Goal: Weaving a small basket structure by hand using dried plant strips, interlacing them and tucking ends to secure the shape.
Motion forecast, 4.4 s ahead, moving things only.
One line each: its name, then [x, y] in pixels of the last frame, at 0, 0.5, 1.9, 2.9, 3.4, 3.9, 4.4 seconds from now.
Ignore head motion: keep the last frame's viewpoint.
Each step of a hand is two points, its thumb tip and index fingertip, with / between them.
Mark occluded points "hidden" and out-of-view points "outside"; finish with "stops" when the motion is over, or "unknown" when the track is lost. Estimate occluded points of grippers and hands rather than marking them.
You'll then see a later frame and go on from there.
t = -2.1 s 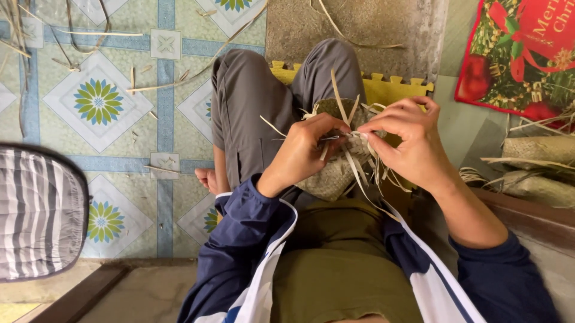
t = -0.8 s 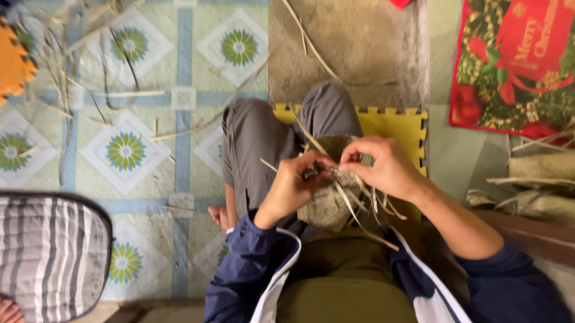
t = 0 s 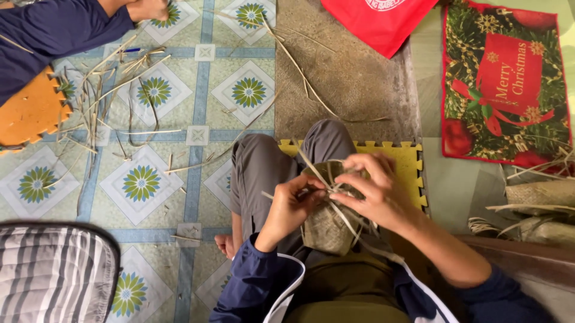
small woven straw basket: [329, 215] [327, 197] [333, 207] [329, 206] stops
left hand: [326, 195]/[325, 188] [325, 192]/[323, 185] [320, 192]/[321, 189] [328, 208]/[326, 190] [323, 201]/[329, 189] [319, 203]/[318, 195] [319, 202]/[314, 195]
right hand: [335, 192]/[339, 179] [332, 192]/[331, 186] [337, 190]/[334, 185] [340, 197]/[337, 193] [337, 193]/[336, 190] [332, 189]/[332, 185] [328, 190]/[328, 189]

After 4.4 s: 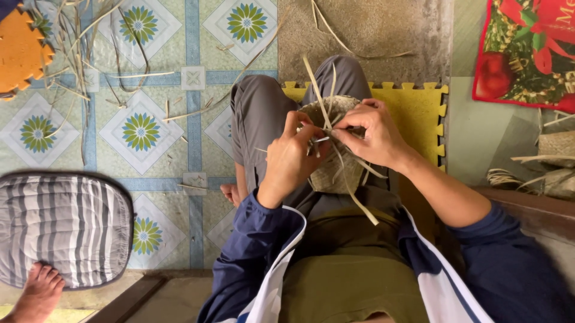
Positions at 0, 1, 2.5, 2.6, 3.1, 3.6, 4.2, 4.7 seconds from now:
small woven straw basket: [336, 151] [337, 151] [335, 161] [332, 162] [329, 158] [331, 155] [332, 149] [331, 146]
thin pink-handled weaving tool: [318, 141] [261, 167] hidden hidden hidden hidden [268, 147] [274, 141]
left hand: [324, 147]/[319, 140] [314, 141]/[320, 139] [350, 125]/[351, 121] [342, 113]/[342, 109] [345, 116]/[347, 110] [317, 139]/[320, 116] [332, 131]/[330, 127] [316, 133]/[308, 125]
right hand: [335, 134]/[336, 132] [342, 132]/[338, 133] [340, 139]/[343, 142] [329, 136]/[335, 147] [354, 106]/[332, 113] [340, 123]/[338, 126] [340, 121]/[342, 125] [356, 120]/[358, 120]

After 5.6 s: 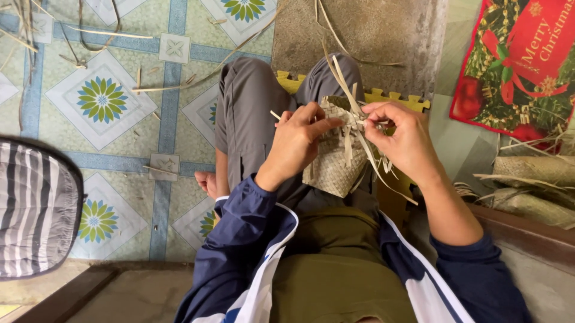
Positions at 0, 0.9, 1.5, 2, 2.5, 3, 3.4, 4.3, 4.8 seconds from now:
small woven straw basket: [338, 151] [335, 155] [336, 158] [338, 158] [336, 160] [326, 168] [332, 165] [345, 160] [346, 160]
thin pink-handled weaving tool: [278, 125] [264, 127] [328, 137] [333, 133] [332, 137] [291, 153] [254, 167] [263, 173] [271, 162]
left hand: [322, 128]/[341, 126] [318, 145]/[332, 138] [339, 139]/[338, 141] [341, 140]/[345, 141] [339, 144]/[342, 147] [335, 142]/[339, 139] [323, 148]/[318, 151] [321, 153]/[337, 154] [335, 150]/[339, 149]
right hand: [367, 121]/[372, 125] [360, 137]/[362, 137] [356, 137]/[355, 134] [352, 140]/[358, 137] [352, 146]/[359, 145] [350, 151]/[354, 145] [356, 146]/[357, 136] [355, 150]/[354, 144] [355, 152]/[354, 145]

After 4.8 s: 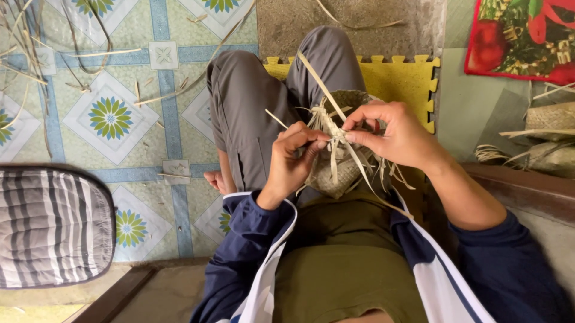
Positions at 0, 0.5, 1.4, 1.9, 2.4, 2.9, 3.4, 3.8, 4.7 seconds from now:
small woven straw basket: [340, 149] [337, 149] [335, 151] [330, 154] [324, 157] [327, 153] [321, 121] [322, 114] [325, 112]
thin pink-handled weaving tool: [261, 163] [270, 152] [267, 160] [274, 149] [318, 129] hidden hidden hidden hidden
left hand: [327, 140]/[330, 138] [325, 135]/[327, 133] [321, 145]/[326, 142] [312, 153]/[309, 144] [327, 135]/[324, 137] [319, 119]/[316, 126] [314, 108]/[311, 120] [319, 104]/[310, 115] [331, 118]/[331, 121]
right hand: [349, 139]/[347, 132] [352, 132]/[350, 128] [351, 136]/[354, 137] [341, 143]/[346, 142] [338, 137]/[339, 137] [333, 118]/[344, 110] [322, 123]/[320, 115] [329, 119]/[325, 109] [343, 114]/[344, 106]

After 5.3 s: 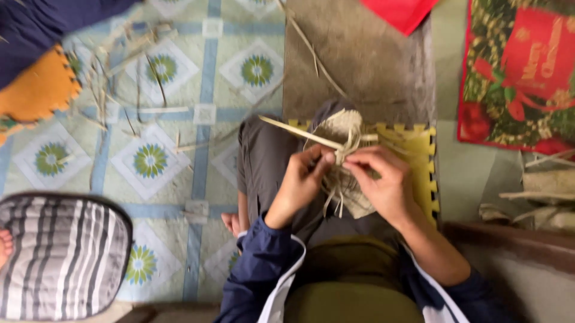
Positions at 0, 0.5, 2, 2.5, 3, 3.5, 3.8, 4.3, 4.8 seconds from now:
right hand: [346, 162]/[346, 160] [343, 170]/[341, 165] [329, 216]/[329, 217] [336, 164]/[337, 161] [337, 154]/[336, 153] [341, 152]/[346, 150] [340, 177]/[340, 170] [343, 177]/[340, 177] [355, 185]/[348, 179]

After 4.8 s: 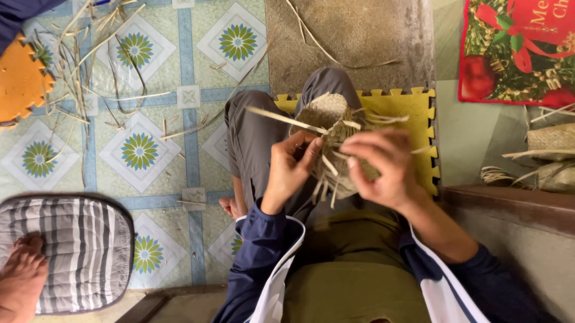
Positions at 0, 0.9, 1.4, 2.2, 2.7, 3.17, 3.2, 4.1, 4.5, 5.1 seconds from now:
small woven straw basket: [334, 144] [328, 153] [327, 152] [332, 155] [333, 155] [330, 154] [330, 155] [332, 163] [341, 160] [343, 162]
thin pink-handled weaving tool: hidden hidden hidden [273, 181] [266, 173] [266, 179] [265, 177] [269, 170] [298, 155] [300, 154]
left hand: [320, 140]/[323, 147] [313, 150]/[315, 156] [306, 154]/[313, 143] [316, 149]/[325, 148] [312, 152]/[326, 147] [309, 155]/[323, 149] [309, 154]/[323, 149] [328, 160]/[326, 158] [354, 146]/[351, 142] [364, 141]/[364, 141]
right hand: [349, 157]/[341, 151] [326, 152]/[324, 137] [337, 136]/[332, 136] [347, 140]/[345, 124] [344, 143]/[346, 123] [346, 144]/[353, 127] [346, 144]/[354, 127] [368, 137]/[348, 137] [370, 127]/[375, 140] [367, 137]/[373, 138]

